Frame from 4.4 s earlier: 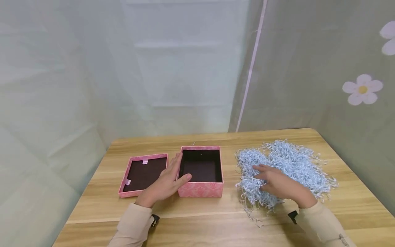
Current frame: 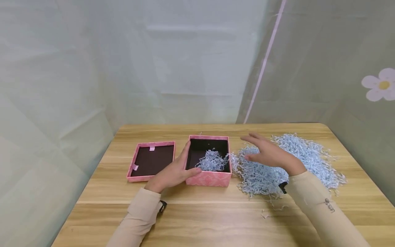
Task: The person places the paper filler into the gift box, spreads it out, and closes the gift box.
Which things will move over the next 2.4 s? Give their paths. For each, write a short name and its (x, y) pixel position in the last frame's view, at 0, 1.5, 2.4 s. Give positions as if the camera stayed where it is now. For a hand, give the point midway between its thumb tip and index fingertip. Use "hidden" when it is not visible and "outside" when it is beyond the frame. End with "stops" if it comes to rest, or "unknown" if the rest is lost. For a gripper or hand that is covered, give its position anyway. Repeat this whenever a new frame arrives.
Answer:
clump of blue shredded paper: (259, 175) (254, 165) (245, 132)
right hand: (236, 147) (253, 157) (243, 125)

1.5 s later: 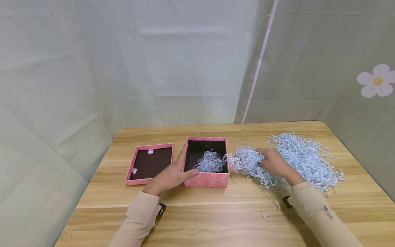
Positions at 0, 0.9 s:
clump of blue shredded paper: (252, 165) (241, 132)
right hand: (251, 156) (240, 125)

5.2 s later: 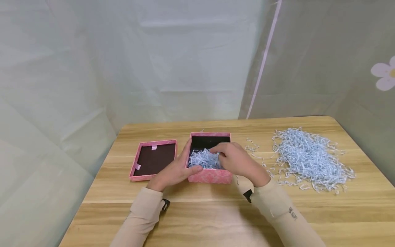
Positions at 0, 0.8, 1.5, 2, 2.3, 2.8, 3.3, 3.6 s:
large clump of blue shredded paper: (310, 158) (310, 158) (303, 153) (302, 151) (303, 149) (301, 148) (297, 145) (297, 141)
right hand: (208, 154) (259, 131) (304, 149) (303, 152) (308, 151) (307, 146) (302, 136) (303, 131)

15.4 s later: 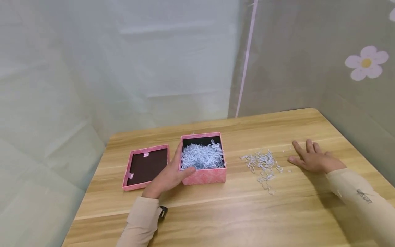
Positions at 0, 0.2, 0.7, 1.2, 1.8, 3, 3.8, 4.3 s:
right hand: (284, 150) (271, 156) (285, 159) (266, 153) (262, 177) (256, 158) (263, 154) (250, 161)

